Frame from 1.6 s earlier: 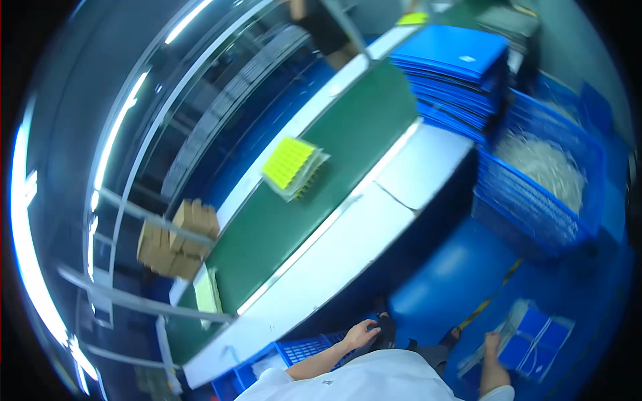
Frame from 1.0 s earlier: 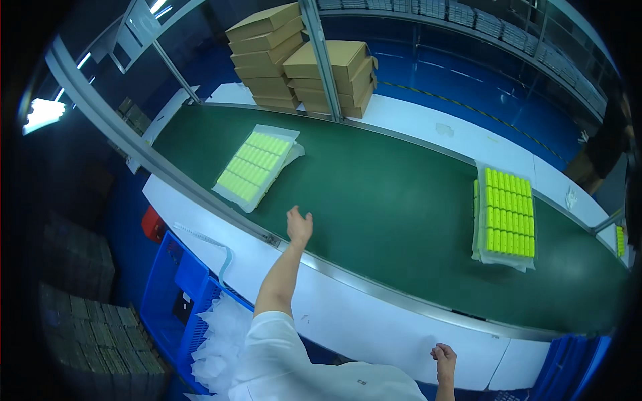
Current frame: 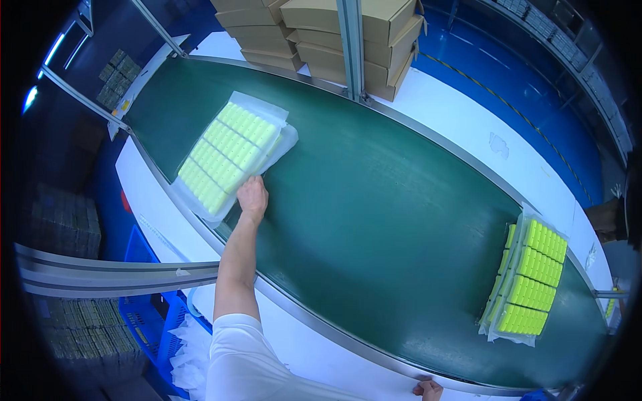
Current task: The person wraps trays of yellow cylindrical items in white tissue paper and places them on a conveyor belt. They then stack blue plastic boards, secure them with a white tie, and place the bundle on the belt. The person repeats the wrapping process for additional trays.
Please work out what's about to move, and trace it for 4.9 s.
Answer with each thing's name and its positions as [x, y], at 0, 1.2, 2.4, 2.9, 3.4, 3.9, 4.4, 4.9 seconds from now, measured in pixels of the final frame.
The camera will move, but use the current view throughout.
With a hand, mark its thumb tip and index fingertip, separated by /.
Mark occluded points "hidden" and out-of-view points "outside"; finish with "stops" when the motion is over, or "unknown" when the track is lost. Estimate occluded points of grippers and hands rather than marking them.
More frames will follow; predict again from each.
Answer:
tissue-covered trays of yellow cylinders: [229, 156] [327, 246] [327, 246] [327, 246] [306, 208] [334, 219] [398, 192] [403, 169]
open-topped trays of yellow cylinders: [532, 279] [528, 281] [529, 312] [505, 315] [514, 338] stops
left hand: [259, 184]/[260, 185] [471, 310]/[462, 298] [474, 349]/[473, 331] [439, 326]/[437, 319] [294, 156]/[259, 145] [280, 224]/[267, 239] [405, 215]/[415, 226] [431, 301]/[423, 303]
right hand: [424, 383]/[420, 380] [530, 322]/[518, 312] [542, 284]/[529, 279] [522, 325]/[514, 319] [470, 390]/[462, 391] [405, 327]/[399, 319] [413, 351]/[404, 343] [535, 353]/[526, 346]

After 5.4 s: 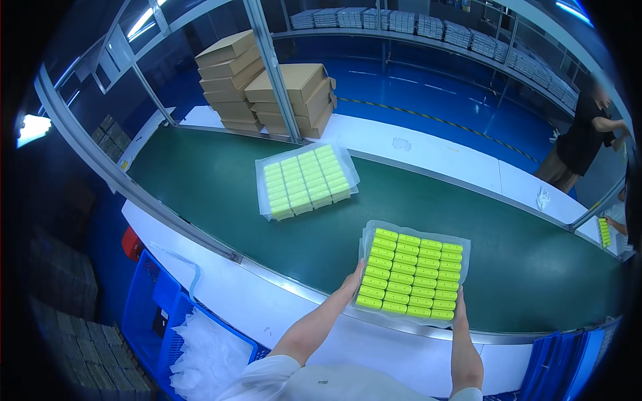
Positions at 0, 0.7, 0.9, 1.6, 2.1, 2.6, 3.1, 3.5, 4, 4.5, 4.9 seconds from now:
tissue-covered trays of yellow cylinders: [306, 180] [306, 180] [306, 180] hidden hidden hidden [188, 195] [200, 197] [210, 190] [217, 195] [232, 195]
open-topped trays of yellow cylinders: [412, 274] [292, 155] [290, 161] [292, 169] [275, 172] [202, 134] [233, 142] [239, 144] [245, 145] [248, 153] [253, 154]
left hand: [362, 260]/[366, 273] [246, 169]/[260, 169] [249, 174]/[259, 176] [253, 187]/[266, 185] [240, 177]/[255, 184] [171, 166]/[190, 174] [188, 171]/[213, 180] [185, 175]/[209, 191] [192, 175]/[209, 183] [190, 175]/[208, 184] [196, 178]/[213, 190]
right hand: [462, 287]/[449, 283] [354, 149]/[344, 155] [337, 153]/[335, 163] [348, 188]/[351, 189] [325, 224]/[326, 228] [264, 147]/[288, 177] [307, 124]/[314, 151] [329, 124]/[326, 158] [305, 125]/[313, 139] [301, 192]/[324, 165] [311, 185]/[320, 177]

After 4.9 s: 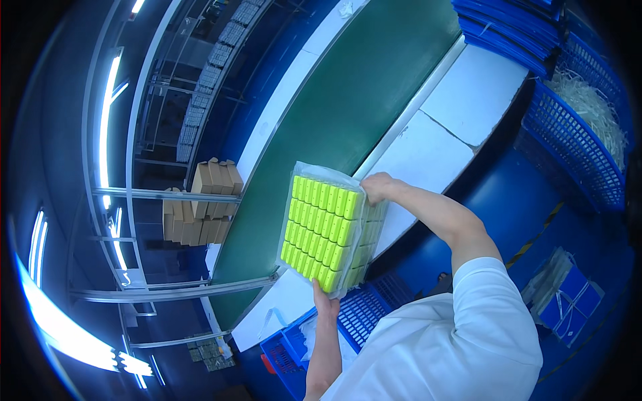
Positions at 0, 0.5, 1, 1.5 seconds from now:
open-topped trays of yellow cylinders: [321, 231] [325, 227] [338, 224] [346, 216]
left hand: [313, 280]/[323, 271] [309, 287]/[322, 276] [332, 277]/[339, 270] [328, 301]/[330, 302]
right hand: [376, 205]/[370, 197] [379, 203]/[368, 191] [396, 202]/[395, 203] [418, 211]/[422, 216]

